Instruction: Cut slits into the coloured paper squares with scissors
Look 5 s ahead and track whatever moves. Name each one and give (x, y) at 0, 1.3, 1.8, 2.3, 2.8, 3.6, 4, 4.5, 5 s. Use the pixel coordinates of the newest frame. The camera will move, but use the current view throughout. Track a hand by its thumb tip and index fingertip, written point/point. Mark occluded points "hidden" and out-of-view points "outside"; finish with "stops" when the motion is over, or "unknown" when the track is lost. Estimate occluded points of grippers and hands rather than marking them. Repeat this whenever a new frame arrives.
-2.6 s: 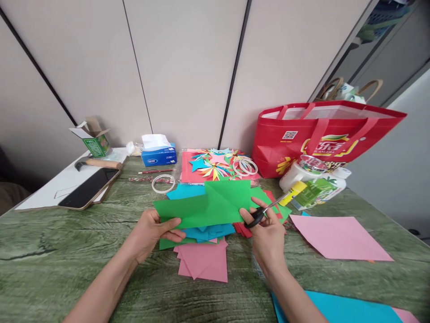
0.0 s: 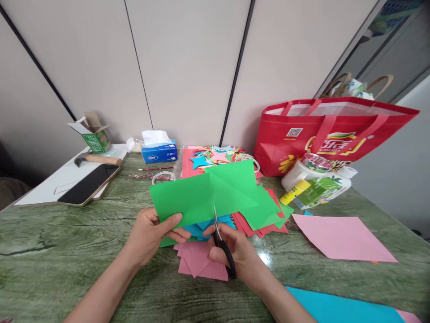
green paper sheet: (203, 195) (191, 196) (190, 195) (182, 197) (187, 201) stops

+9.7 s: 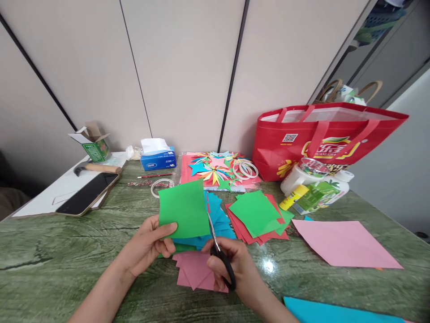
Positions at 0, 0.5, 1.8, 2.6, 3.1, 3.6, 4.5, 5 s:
black-handled scissors: (218, 250) (230, 252) (286, 215) (250, 223) (256, 220) (245, 226) (261, 225) (266, 221)
green paper sheet: (183, 210) (169, 198) (269, 198) (255, 207) (259, 216) stops
blue paper sheet: hidden hidden (199, 221) (197, 217) (197, 218) (207, 235) (208, 209) (205, 217)
left hand: (179, 226)/(173, 228) (173, 217)/(173, 226) (179, 224)/(182, 205) (177, 226)/(183, 221) (178, 225)/(182, 223) (179, 230)/(184, 231) (174, 227)/(196, 213) (183, 226)/(189, 223)
right hand: (204, 260)/(202, 257) (213, 266)/(212, 250) (272, 206)/(280, 208) (261, 229)/(249, 214) (242, 215)/(242, 211) (242, 212)/(229, 211) (243, 216)/(249, 203) (247, 214)/(255, 207)

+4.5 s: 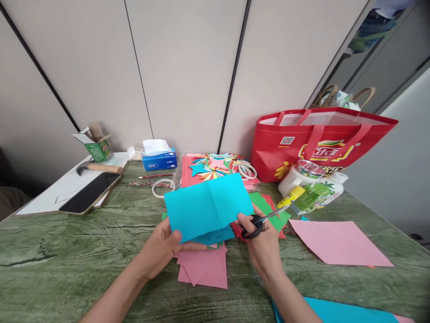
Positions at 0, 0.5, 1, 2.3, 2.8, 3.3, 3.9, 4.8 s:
black-handled scissors: (259, 223) (264, 220) (230, 234) (218, 249) stops
blue paper sheet: (209, 207) (206, 215) (179, 188) (200, 202) stops
left hand: (178, 223)/(197, 211) (185, 223)/(190, 220) (167, 205)/(164, 193) (181, 220)/(181, 216) stops
right hand: (242, 215)/(248, 202) (246, 213)/(254, 206) (218, 245)/(219, 224) (209, 263)/(203, 242) stops

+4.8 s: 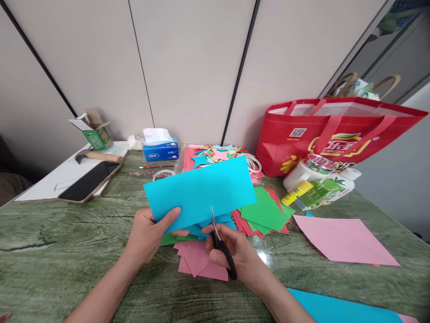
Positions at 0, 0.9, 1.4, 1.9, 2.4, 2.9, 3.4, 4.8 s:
left hand: (181, 211)/(180, 211) (181, 212)/(181, 210) (181, 212)/(182, 211) (181, 211)/(182, 210) (185, 215)/(184, 230) (185, 215)/(183, 232) (185, 215)/(182, 231) (188, 218)/(184, 235)
right hand: (208, 257)/(205, 236) (207, 256)/(204, 237) (206, 251)/(205, 239) (205, 249)/(205, 240) (206, 254)/(206, 234) (206, 251)/(206, 238) (205, 249)/(207, 240) (206, 250)/(212, 244)

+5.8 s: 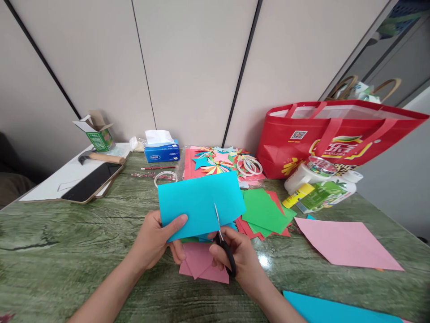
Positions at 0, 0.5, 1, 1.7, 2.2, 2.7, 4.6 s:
black-handled scissors: (222, 240) (223, 239) (225, 241) (224, 240) (225, 240) (225, 240) (224, 266)
blue paper sheet: (202, 205) (199, 206) (205, 209) (204, 209) (202, 209) (198, 210) (163, 263)
left hand: (190, 218)/(188, 229) (190, 218)/(188, 229) (191, 221)/(192, 233) (192, 220)/(192, 233) (191, 221)/(193, 232) (191, 220)/(193, 231) (157, 192)/(178, 189)
right hand: (207, 247)/(209, 243) (207, 246)/(211, 243) (208, 253)/(215, 238) (208, 248)/(218, 240) (209, 247)/(217, 240) (210, 246)/(219, 242) (214, 289)/(204, 268)

